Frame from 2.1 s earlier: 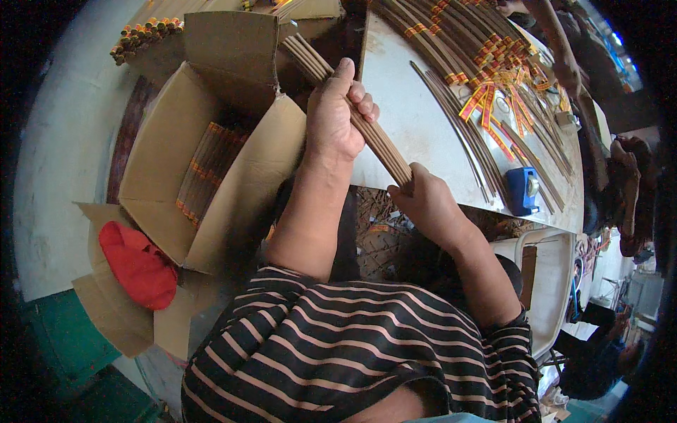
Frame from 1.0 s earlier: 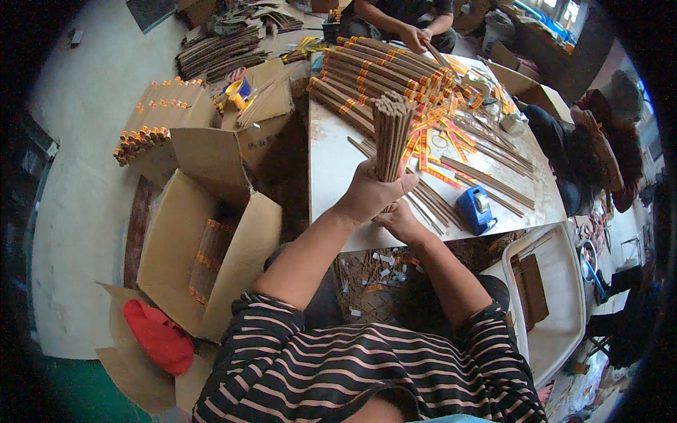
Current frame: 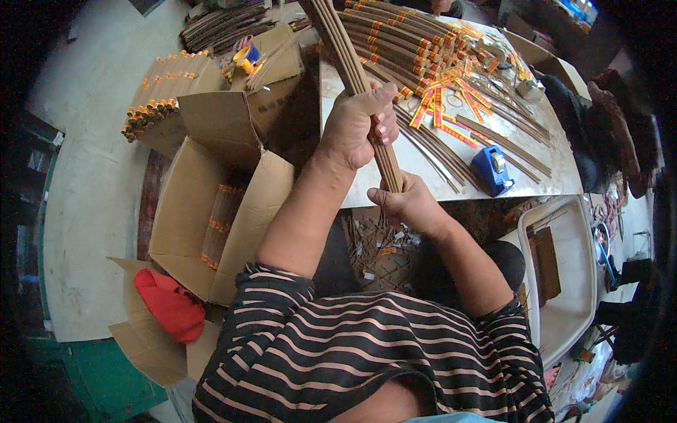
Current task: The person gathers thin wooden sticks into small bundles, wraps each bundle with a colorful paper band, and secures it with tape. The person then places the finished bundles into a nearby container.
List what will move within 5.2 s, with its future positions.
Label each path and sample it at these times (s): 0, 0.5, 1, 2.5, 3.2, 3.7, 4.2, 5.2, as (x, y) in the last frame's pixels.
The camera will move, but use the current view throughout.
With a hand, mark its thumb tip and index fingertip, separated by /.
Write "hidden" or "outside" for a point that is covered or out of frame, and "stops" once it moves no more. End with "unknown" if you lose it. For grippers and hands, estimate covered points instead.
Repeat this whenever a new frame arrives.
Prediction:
bundle of thin wooden sticks: (363, 97) (368, 103) (448, 172) (435, 159) (367, 146) (374, 148) (375, 149) hidden
left hand: (392, 87)/(376, 101) (413, 143)/(401, 146) (438, 228)/(434, 217) (420, 211)/(412, 204) (388, 184)/(380, 184) (393, 185)/(385, 189) (393, 186)/(386, 190) unknown
right hand: (368, 192)/(384, 195) (371, 215)/(371, 200) (447, 128)/(452, 155) (502, 60)/(495, 70) (441, 105)/(446, 111) (442, 126)/(451, 124) (441, 125)/(451, 126) (420, 129)/(423, 126)

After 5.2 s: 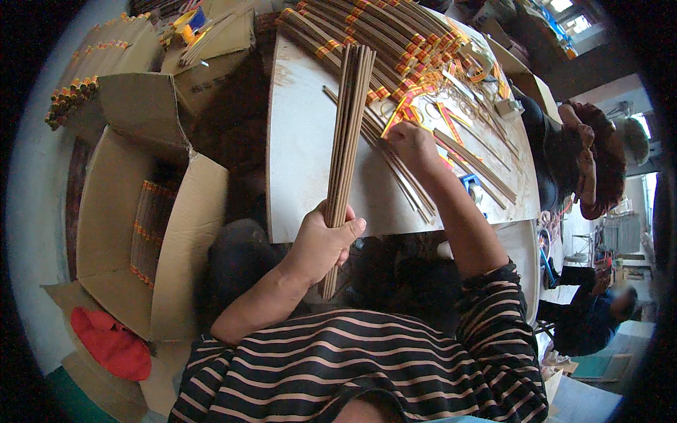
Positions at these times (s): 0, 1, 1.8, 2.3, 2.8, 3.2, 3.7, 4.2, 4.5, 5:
paper band with white back: (397, 118) (449, 113) (451, 121) (445, 125) (445, 132) (445, 123) (445, 133) (435, 117) stops
right hand: (389, 137)/(392, 133) (472, 111)/(472, 117) (467, 108)/(470, 125) (465, 103)/(471, 121) (465, 103)/(473, 122) (463, 112)/(470, 129) (471, 111)/(476, 124) (473, 108)/(479, 121) (448, 127)/(451, 122) (426, 130)/(429, 131)

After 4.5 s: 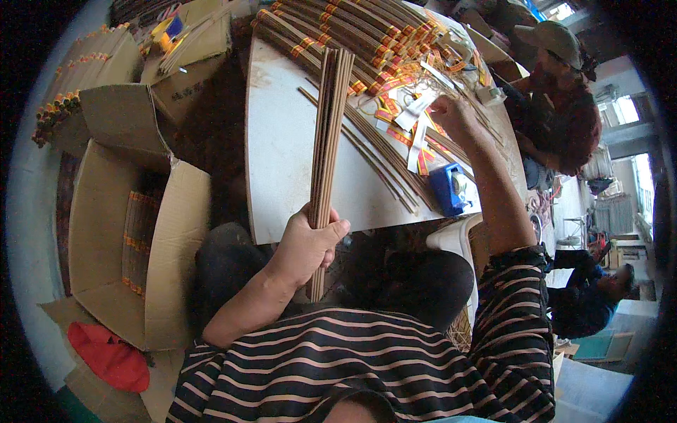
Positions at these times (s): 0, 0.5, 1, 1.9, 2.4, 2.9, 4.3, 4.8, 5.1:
bundle of thin wooden sticks: (323, 172) (324, 173) (324, 173) (324, 175) (324, 174) (324, 175) (311, 167) (344, 236) (353, 273)
red and yellow paper band: (405, 140) (405, 140) (401, 134) (413, 104) (416, 107) (420, 130) (411, 231) (378, 327) (384, 371)
left hand: (345, 223)/(336, 226) (345, 222)/(336, 224) (345, 222)/(335, 225) (346, 224)/(336, 227) (346, 223)/(336, 226) (346, 224)/(336, 227) (343, 215)/(338, 207) (371, 278)/(359, 284) (367, 309)/(359, 299)
right hand: (429, 117)/(432, 113) (407, 122)/(410, 123) (395, 126)/(404, 122) (446, 85)/(442, 88) (453, 89)/(448, 92) (445, 112)/(444, 118) (384, 190)/(384, 187) (368, 296)/(354, 269) (372, 303)/(372, 304)

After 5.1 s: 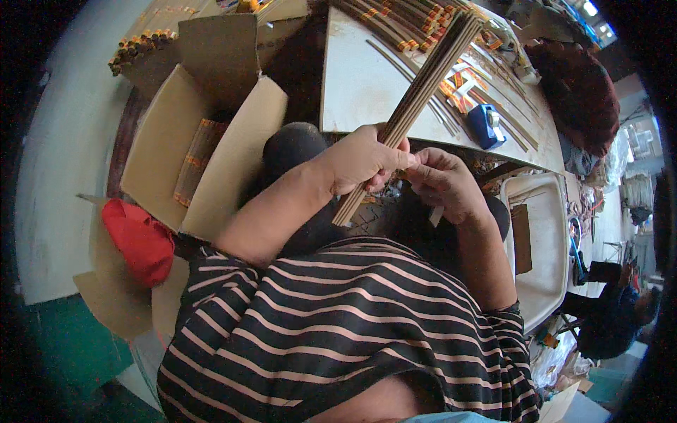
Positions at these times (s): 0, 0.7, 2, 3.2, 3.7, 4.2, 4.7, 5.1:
bundle of thin wooden sticks: (402, 122) (399, 159) (401, 159) (421, 191) (426, 190) (431, 180) (427, 178) (418, 156)
red and yellow paper band: (425, 190) (400, 162) (417, 174) (409, 198) (414, 198) (409, 196) (409, 196) (402, 179)
left hand: (412, 156)/(405, 155) (391, 200)/(391, 180) (401, 192)/(399, 179) (410, 205)/(405, 218) (401, 191)/(401, 223) (397, 187)/(390, 228) (396, 180)/(400, 217) (392, 174)/(396, 199)
right hand: (416, 162)/(416, 169) (401, 161)/(408, 173) (409, 148)/(405, 158) (403, 203)/(407, 202) (404, 205)/(407, 202) (407, 202)/(406, 193) (407, 203)/(406, 191) (402, 189)/(418, 173)

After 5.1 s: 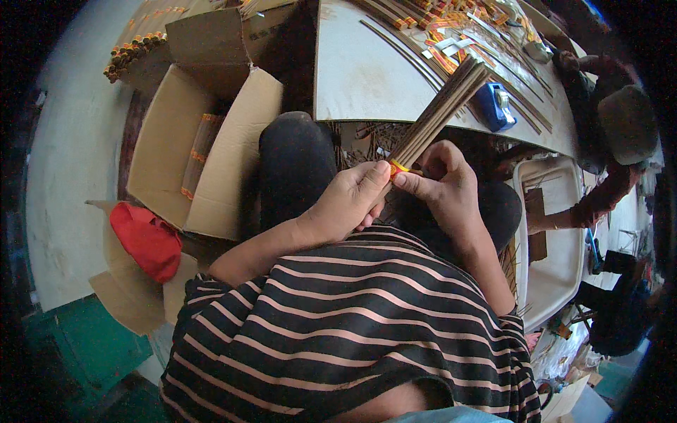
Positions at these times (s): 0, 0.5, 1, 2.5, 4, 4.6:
bundle of thin wooden sticks: (415, 143) (422, 157) (434, 171) (436, 154) (433, 163) (431, 161)
red and yellow paper band: (398, 169) (407, 173) (417, 185) (409, 179) (407, 182) (404, 184)
left hand: (384, 165)/(392, 191) (399, 175)/(402, 194) (407, 179)/(407, 217) (402, 178)/(411, 162) (404, 186)/(413, 180) (400, 191)/(405, 165)
right hand: (397, 180)/(417, 161) (406, 187)/(407, 183) (416, 198)/(408, 189) (415, 165)/(419, 158) (419, 171)/(420, 165) (411, 170)/(418, 164)

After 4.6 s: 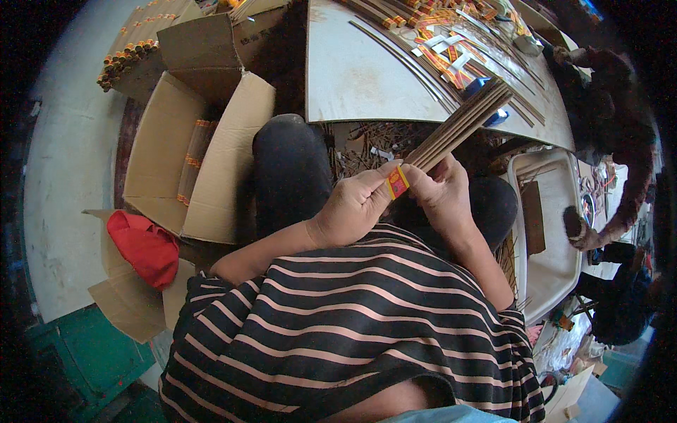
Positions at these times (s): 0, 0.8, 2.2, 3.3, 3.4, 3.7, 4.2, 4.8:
bundle of thin wooden sticks: (423, 158) (424, 144) (421, 126) (440, 111) (435, 112) (429, 111) (437, 119) (424, 119)
red and yellow paper band: (397, 182) (398, 172) (403, 149) (410, 150) (414, 143) (411, 140) (420, 144) (414, 137)
left hand: (393, 189)/(398, 162) (394, 191)/(400, 143) (397, 168)/(408, 135) (396, 143)/(418, 144) (400, 137)/(421, 146) (400, 128)/(424, 143) (412, 136)/(425, 144) (407, 123)/(416, 137)
right hand: (403, 168)/(410, 161) (403, 155)/(404, 151) (409, 152)/(410, 126) (404, 161)/(413, 122) (405, 151)/(413, 119) (449, 95)/(419, 72) (443, 49)/(452, 80) (435, 43)/(432, 65)

